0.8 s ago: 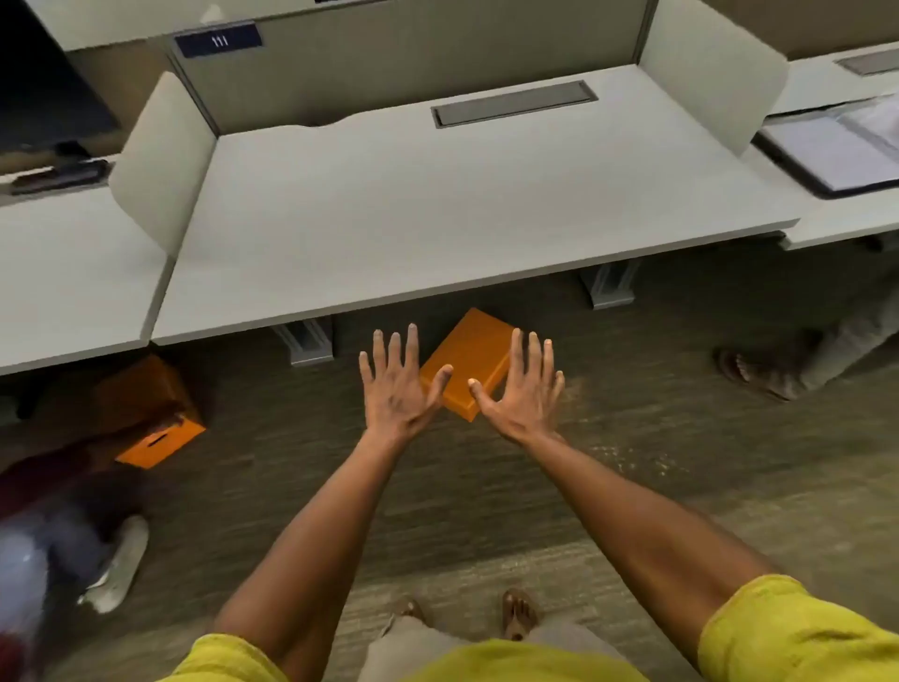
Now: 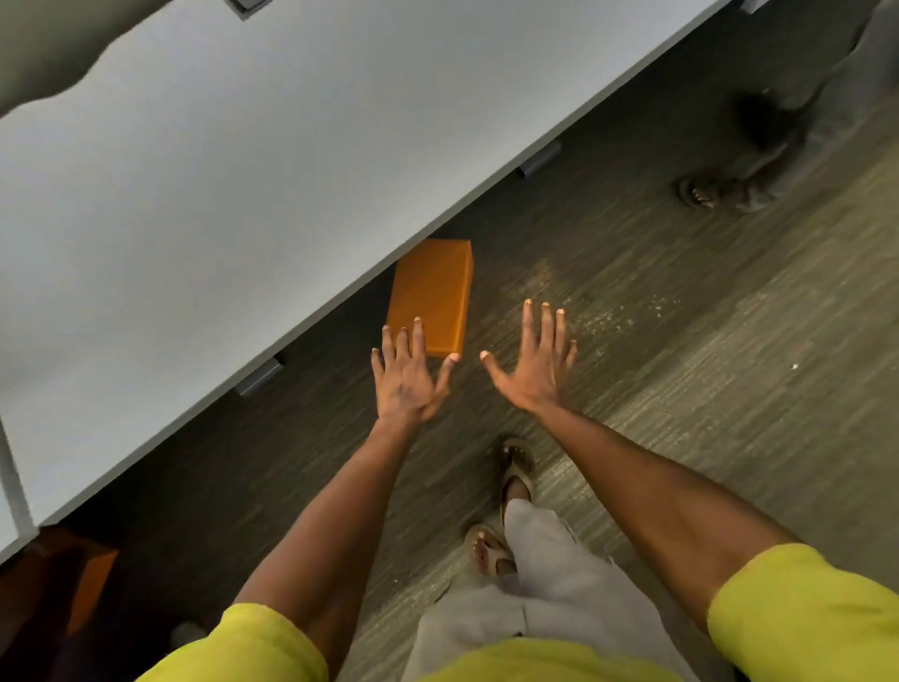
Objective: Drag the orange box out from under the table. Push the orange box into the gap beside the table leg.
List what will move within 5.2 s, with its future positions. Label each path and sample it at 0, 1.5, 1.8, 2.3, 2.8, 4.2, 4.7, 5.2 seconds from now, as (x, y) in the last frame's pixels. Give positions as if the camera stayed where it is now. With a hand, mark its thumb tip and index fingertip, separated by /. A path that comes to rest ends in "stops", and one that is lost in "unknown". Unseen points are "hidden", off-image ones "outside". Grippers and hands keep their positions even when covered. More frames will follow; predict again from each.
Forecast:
orange box: (431, 295) (416, 316) (366, 336) (331, 361) (333, 360) (300, 361) (299, 356) (298, 353)
left hand: (454, 353)/(415, 318) (404, 348)/(373, 336) (366, 362)/(331, 361) (339, 394)/(302, 389) (344, 400)/(300, 382) (315, 395)/(271, 390) (303, 396)/(271, 389) (304, 395)/(273, 383)
right hand: (484, 355)/(532, 303) (431, 345)/(450, 335) (394, 353)/(405, 339) (364, 378)/(378, 358) (358, 367)/(374, 350) (325, 372)/(333, 339) (339, 371)/(325, 342) (338, 369)/(324, 344)

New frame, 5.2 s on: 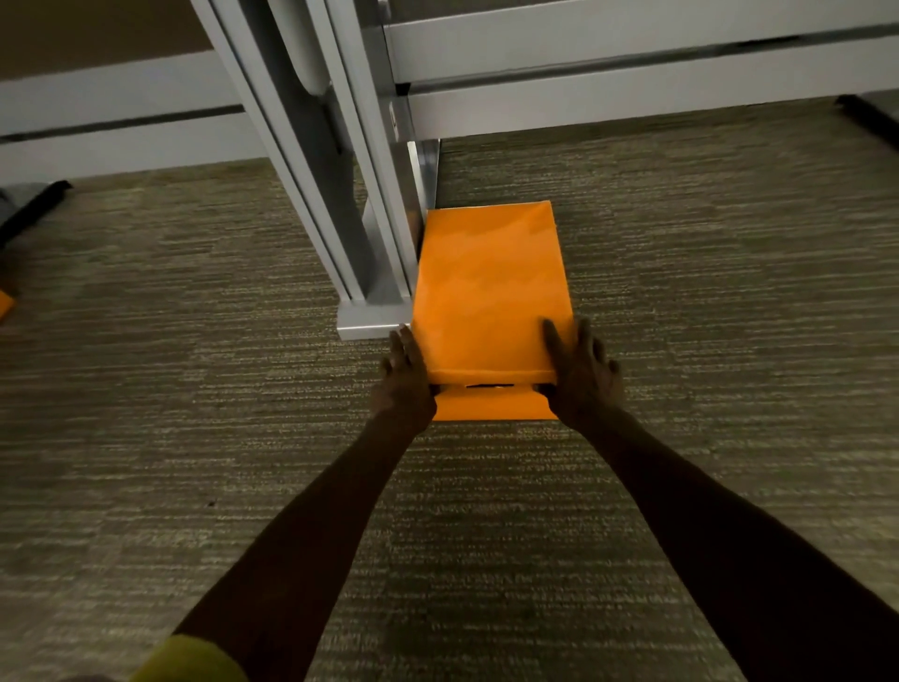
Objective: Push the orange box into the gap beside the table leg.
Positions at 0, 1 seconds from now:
left hand: (438, 391)/(407, 328) (449, 447)/(460, 374)
right hand: (538, 389)/(550, 321) (533, 441)/(529, 361)

